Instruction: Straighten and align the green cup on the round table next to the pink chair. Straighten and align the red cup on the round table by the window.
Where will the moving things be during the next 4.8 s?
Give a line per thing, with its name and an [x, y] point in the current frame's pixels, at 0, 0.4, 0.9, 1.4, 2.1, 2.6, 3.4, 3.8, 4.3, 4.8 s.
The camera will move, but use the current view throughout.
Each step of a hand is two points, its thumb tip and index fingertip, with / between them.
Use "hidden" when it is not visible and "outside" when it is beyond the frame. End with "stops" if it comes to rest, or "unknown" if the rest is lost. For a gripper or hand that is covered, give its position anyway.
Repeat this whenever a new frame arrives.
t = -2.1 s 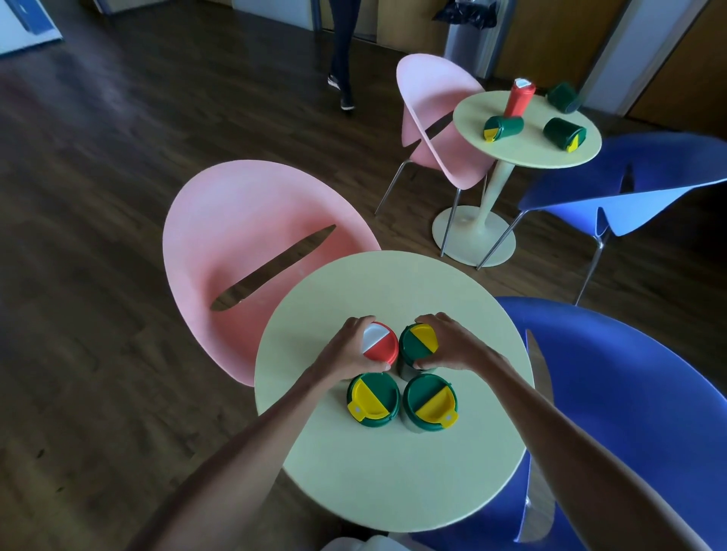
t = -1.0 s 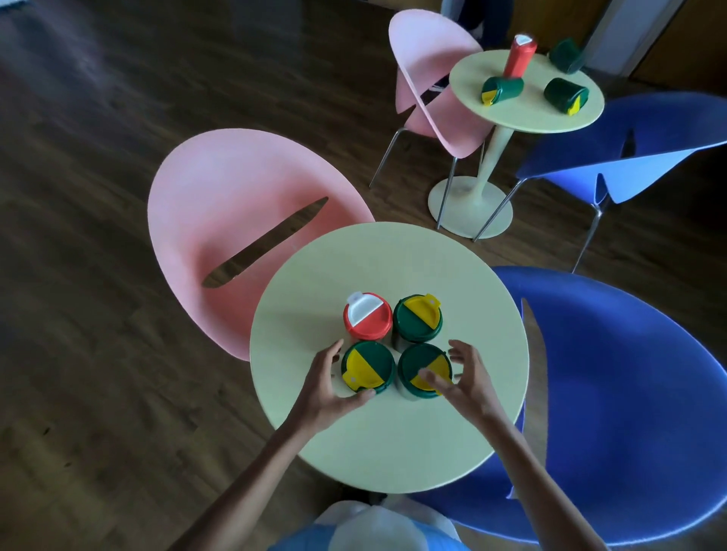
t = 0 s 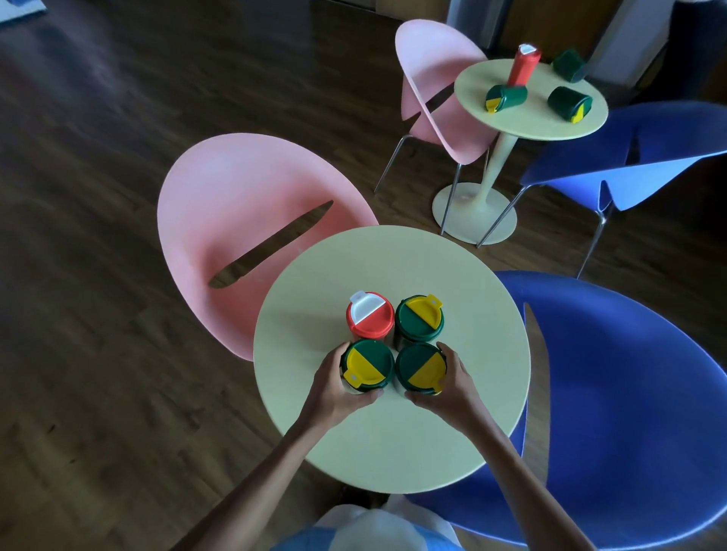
left hand: [381, 391]/[357, 345] [381, 392]/[356, 342] [378, 373]/[354, 332] [436, 321]/[422, 297] [591, 386]/[570, 354] outside outside outside outside outside
right hand: [405, 394]/[438, 342] [405, 396]/[437, 346] [425, 362]/[446, 338] [495, 330]/[517, 307] [656, 414]/[683, 396] outside outside outside unknown

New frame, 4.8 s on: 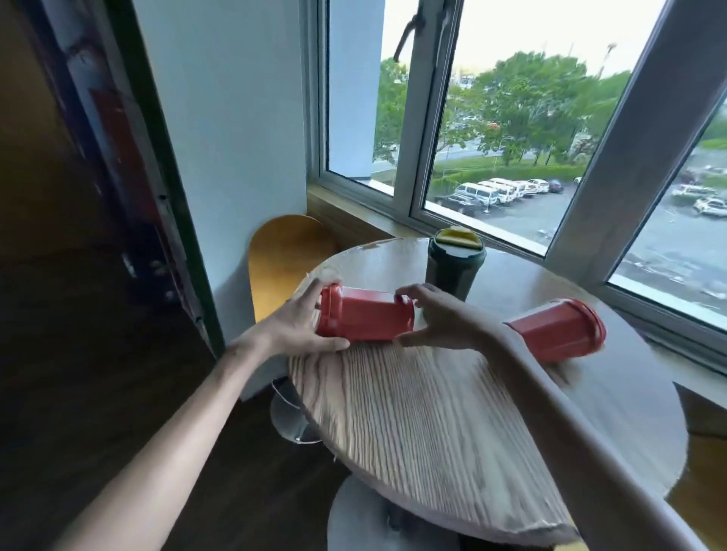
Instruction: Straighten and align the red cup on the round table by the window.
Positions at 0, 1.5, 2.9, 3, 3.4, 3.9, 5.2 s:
red tumbler with white flap: [365, 314] [354, 277] [379, 284] stops
red tumbler with white flap: [557, 332] [557, 332] [553, 333] [548, 333] [535, 336] [565, 278] [548, 330]
left hand: [350, 347]/[343, 282] [337, 279]/[346, 238] [549, 368]/[520, 325] [540, 367]/[520, 324] [514, 367]/[507, 314] [555, 326]/[525, 281] [427, 321]/[397, 302]
right hand: [396, 342]/[396, 288] [357, 316]/[368, 287] [582, 356]/[557, 298] [575, 356]/[551, 297] [577, 368]/[565, 305] [620, 284]/[590, 240] [528, 358]/[560, 315]

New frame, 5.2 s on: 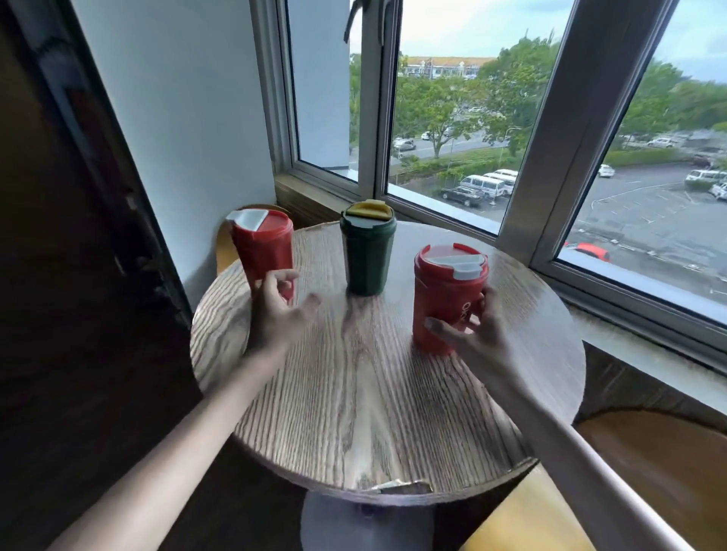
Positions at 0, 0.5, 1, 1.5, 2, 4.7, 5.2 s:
red tumbler with white flap: [265, 250] [265, 254] [304, 254] [312, 271] [313, 272] [320, 273] [320, 273]
red tumbler with white flap: [448, 298] [449, 298] [405, 267] [385, 284] stops
dark green tumbler with yellow flap: [368, 248] [368, 248] [368, 248] [368, 248] [368, 248] [363, 226] [359, 222]
left hand: [321, 291]/[300, 274] [291, 275]/[248, 252] [333, 280]/[288, 251] [340, 298]/[297, 270] [335, 303]/[299, 273] unknown
right hand: [421, 324]/[462, 282] [418, 320]/[464, 283] [386, 295]/[417, 254] [366, 308]/[393, 271] [366, 314]/[400, 273] [357, 233]/[350, 206] [360, 234]/[353, 200]

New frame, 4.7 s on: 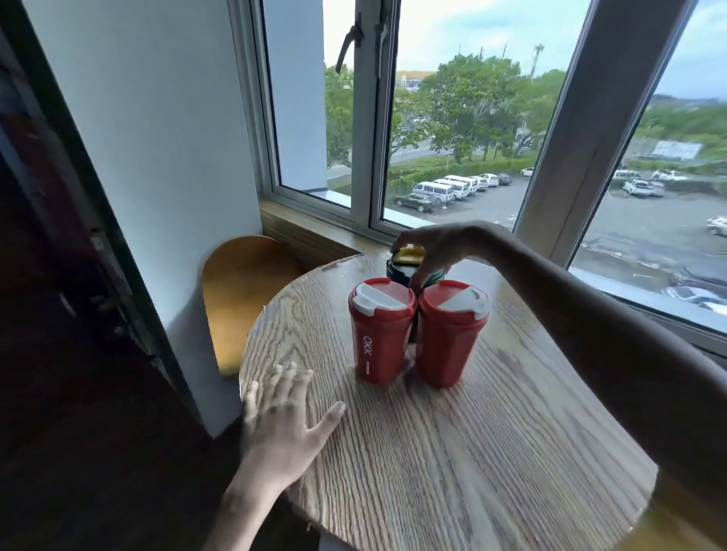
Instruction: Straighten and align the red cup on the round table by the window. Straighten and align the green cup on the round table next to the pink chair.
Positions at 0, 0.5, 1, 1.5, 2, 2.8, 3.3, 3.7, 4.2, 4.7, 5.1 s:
right hand: [410, 283]/[392, 252] [417, 286]/[396, 247] [414, 286]/[385, 249] [439, 297]/[433, 271] [420, 549]/[423, 452] outside unknown

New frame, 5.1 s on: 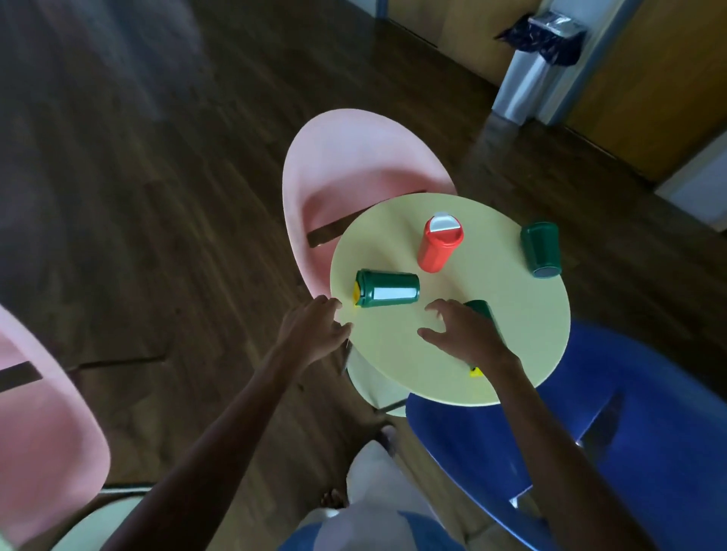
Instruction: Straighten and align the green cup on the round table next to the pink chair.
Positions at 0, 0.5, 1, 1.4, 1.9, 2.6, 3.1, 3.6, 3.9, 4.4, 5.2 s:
green cup with yellow flap: [386, 289] [390, 285] [384, 290] [400, 250] [408, 250] [395, 264] [403, 266] stops
green cup with yellow flap: [482, 319] [482, 319] [482, 319] [482, 319] [482, 319] [482, 319] [482, 319] [482, 319] [482, 340] [501, 315] [488, 314]
left hand: [353, 321]/[341, 303] [376, 298]/[365, 260] [369, 299]/[367, 267] [389, 255]/[372, 231] [400, 257]/[392, 232] [390, 283]/[384, 249] [387, 286]/[375, 269] [460, 345]/[463, 322] [479, 372]/[483, 333] [490, 326]/[501, 300] [486, 299]/[486, 284]
right hand: [419, 328]/[427, 306] [411, 297]/[408, 262] [405, 308]/[401, 278] [406, 284]/[420, 255] [420, 289]/[429, 264] [397, 298]/[405, 276] [407, 300]/[411, 282] [509, 337]/[512, 317] [504, 371]/[508, 346] [516, 340]/[525, 319] [511, 313]/[512, 306]

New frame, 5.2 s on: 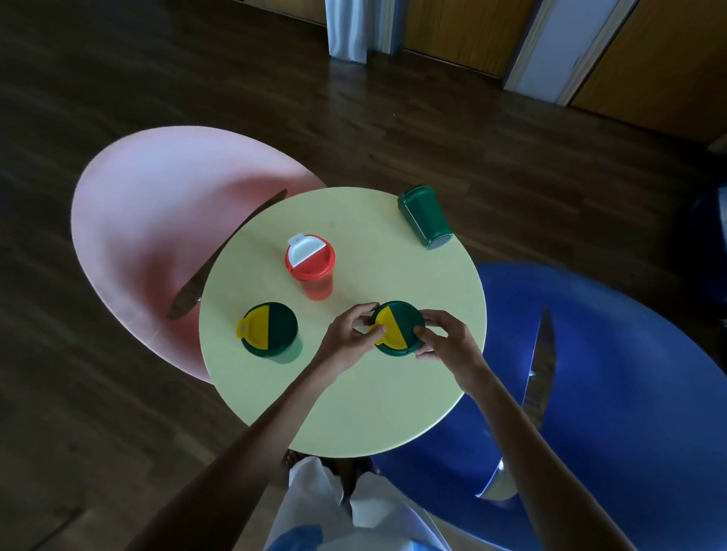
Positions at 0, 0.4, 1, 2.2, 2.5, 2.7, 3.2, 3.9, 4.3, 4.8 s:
green cup with yellow flap: [270, 332] [270, 332] [270, 332] [270, 332] [270, 332] [270, 332] [270, 332] [273, 332] [277, 328] [324, 311]
green cup with yellow flap: [398, 328] [402, 326] [402, 335] [402, 335] [402, 335] [402, 335] [402, 335] [404, 325] [401, 322] [380, 307]
green cup with yellow flap: [425, 216] [425, 216] [425, 216] [434, 202] [425, 243] [423, 252] [430, 256] [424, 259] stops
left hand: [385, 327]/[379, 305] [393, 321]/[384, 305] [415, 213]/[403, 218] [426, 204]/[422, 173] [410, 256]/[412, 222] [409, 270]/[410, 232] [416, 273]/[418, 235] [278, 332]/[262, 309] [279, 359]/[255, 301] [331, 340]/[315, 291]
right hand: [417, 329]/[416, 317] [425, 324]/[422, 315] [442, 238]/[450, 231] [440, 244]/[447, 218] [426, 280]/[433, 253] [425, 285]/[429, 261] [425, 291]/[433, 269] [396, 335]/[419, 299] [381, 343]/[414, 295] [367, 329]/[388, 275]

